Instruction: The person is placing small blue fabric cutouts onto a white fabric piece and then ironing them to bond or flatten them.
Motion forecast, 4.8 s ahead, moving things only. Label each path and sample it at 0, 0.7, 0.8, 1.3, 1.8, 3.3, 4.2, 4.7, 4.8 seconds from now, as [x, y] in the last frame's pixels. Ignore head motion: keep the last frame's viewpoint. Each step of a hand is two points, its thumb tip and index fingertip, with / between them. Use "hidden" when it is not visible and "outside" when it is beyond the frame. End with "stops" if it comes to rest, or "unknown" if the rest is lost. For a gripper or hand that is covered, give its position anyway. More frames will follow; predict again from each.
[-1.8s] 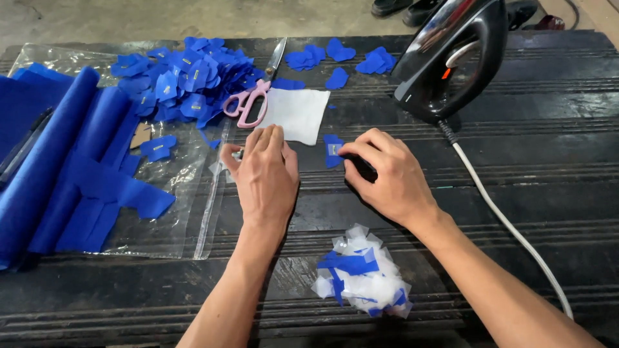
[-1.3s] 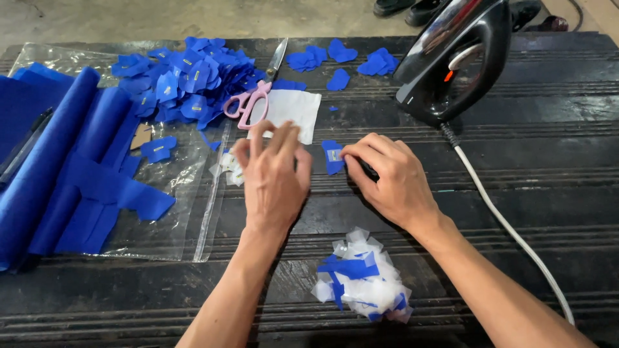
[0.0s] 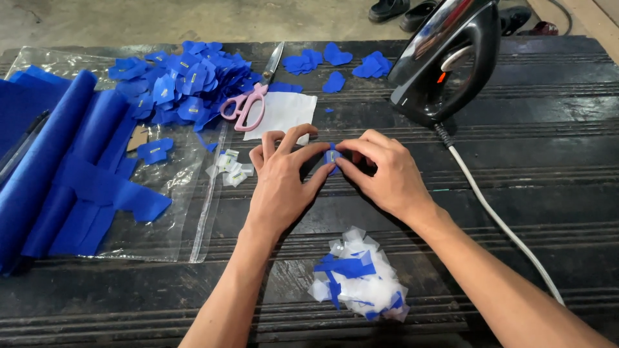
clear backing film square: [333, 157] [341, 153] [353, 146] [351, 216] stops
left hand: [331, 167]/[329, 151] [329, 169]/[329, 150] [328, 170]/[328, 151] [327, 162]/[324, 155] [327, 162]/[330, 152] [328, 164]/[325, 159] [319, 155]/[321, 152] stops
right hand: [337, 160]/[336, 148] [348, 146]/[346, 145] [363, 140]/[363, 140] [354, 210]/[352, 198] [329, 153]/[326, 128] [333, 159]/[335, 134] [329, 159]/[330, 146] stops

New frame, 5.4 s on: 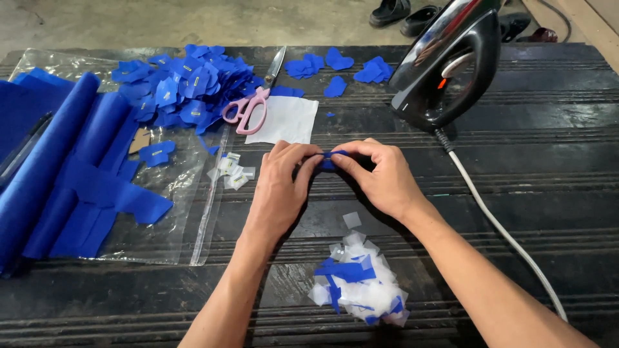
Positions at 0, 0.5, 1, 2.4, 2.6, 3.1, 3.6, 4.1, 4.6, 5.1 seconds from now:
small blue fabric cutout: [336, 88] [336, 88] [336, 88] [336, 88] [333, 86] [327, 152] [324, 159] stops
left hand: [321, 156]/[325, 157] [322, 157]/[325, 156] [325, 158]/[323, 158] [317, 150]/[309, 139] [314, 145]/[308, 137] [302, 149]/[308, 139] [309, 151]/[308, 139] [289, 144]/[292, 138] [238, 161]/[223, 160] [269, 147]/[259, 141]
right hand: [334, 154]/[330, 149] [332, 158]/[333, 151] [329, 162]/[335, 161] [330, 104]/[324, 87] [324, 109]/[327, 90] [333, 178]/[324, 160] [333, 170]/[325, 165] [343, 166]/[332, 160] [342, 165]/[333, 158] [341, 165]/[334, 155]

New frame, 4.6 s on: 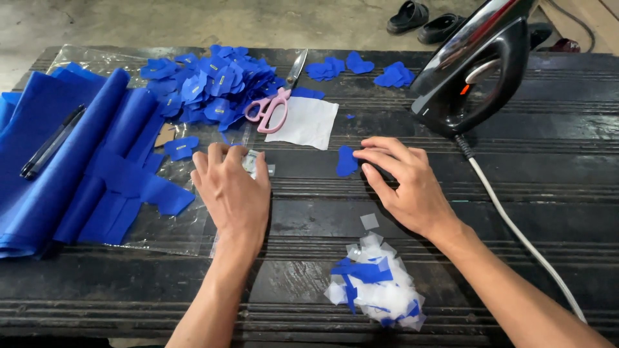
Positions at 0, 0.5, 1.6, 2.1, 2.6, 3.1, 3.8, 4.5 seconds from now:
left hand: [259, 158]/[246, 157] [292, 145]/[282, 139] [349, 161]/[353, 149] [354, 167]/[355, 152] [353, 167]/[356, 154] [357, 171]/[356, 163] [354, 171]/[362, 162] [361, 170]/[364, 164]
right hand: [364, 166]/[355, 159] [364, 165]/[356, 156] [359, 173]/[360, 157] [360, 174]/[358, 155] [363, 167]/[352, 151] [361, 168]/[363, 158] [362, 170]/[364, 166] [356, 175]/[369, 165]

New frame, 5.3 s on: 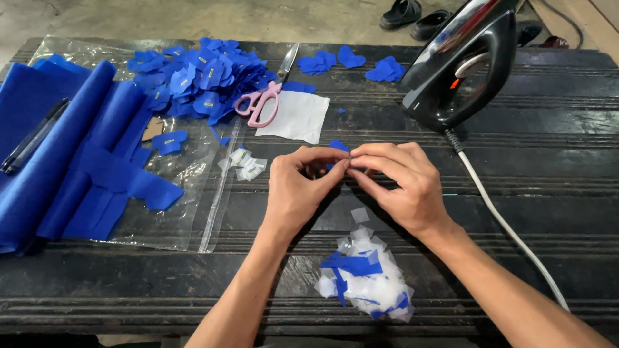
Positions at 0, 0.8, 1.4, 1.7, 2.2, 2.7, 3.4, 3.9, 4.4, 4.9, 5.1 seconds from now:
small transfer label: [349, 159] [353, 153] [342, 149] [338, 155] [336, 153] [337, 153] stops
left hand: [349, 162]/[347, 155] [329, 168]/[330, 152] [328, 164]/[332, 143] [329, 168]/[331, 149] [329, 168]/[330, 148] [329, 168]/[329, 149] [330, 168]/[330, 147] [331, 170]/[329, 148] [330, 168]/[331, 145] [331, 167]/[335, 140] [331, 166]/[336, 137]
right hand: [349, 167]/[350, 164] [356, 159]/[355, 155] [347, 157]/[344, 148] [342, 160]/[337, 151] [336, 160]/[334, 146] [338, 161]/[338, 139] stops

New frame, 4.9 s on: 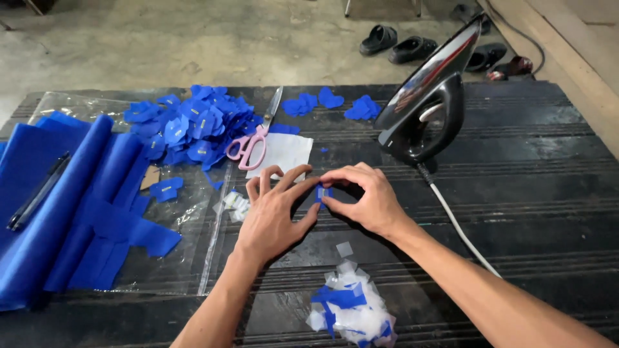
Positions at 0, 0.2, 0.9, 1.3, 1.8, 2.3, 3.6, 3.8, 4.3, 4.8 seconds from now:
white fabric square: [282, 157] [282, 157] [282, 157] [282, 157] [282, 157] [282, 157] [282, 156] [282, 157] [282, 161] [279, 169]
left hand: [315, 208]/[318, 183] [315, 207]/[318, 180] [314, 208]/[318, 181] [314, 208]/[318, 181] [315, 211]/[318, 182] [316, 211]/[318, 182] [278, 188]/[283, 155] [284, 183]/[290, 155] [280, 187]/[289, 165] [283, 191]/[294, 175]

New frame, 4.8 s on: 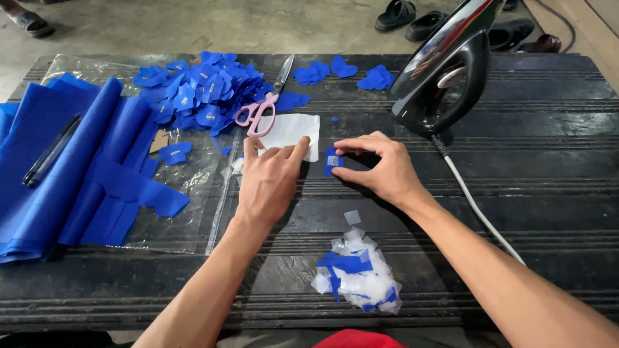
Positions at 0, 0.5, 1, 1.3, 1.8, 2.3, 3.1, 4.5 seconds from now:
white fabric square: [288, 137] [302, 130] [323, 146] [333, 160] stops
black clothes iron: [444, 72] [444, 72] [444, 72] [444, 72] [444, 72] [444, 72] [408, 142] [405, 177]
left hand: [292, 158]/[303, 141] [305, 155]/[309, 132] [300, 157]/[303, 143] [311, 169]/[309, 161] [313, 169]/[310, 161] [312, 167]/[309, 159] stops
right hand: [332, 173]/[335, 147] [360, 131]/[345, 117] [343, 139]/[334, 138] [356, 153]/[349, 153] [366, 169]/[365, 163] [454, 89]/[484, 88] [396, 109]/[415, 118] [382, 159]/[414, 152]

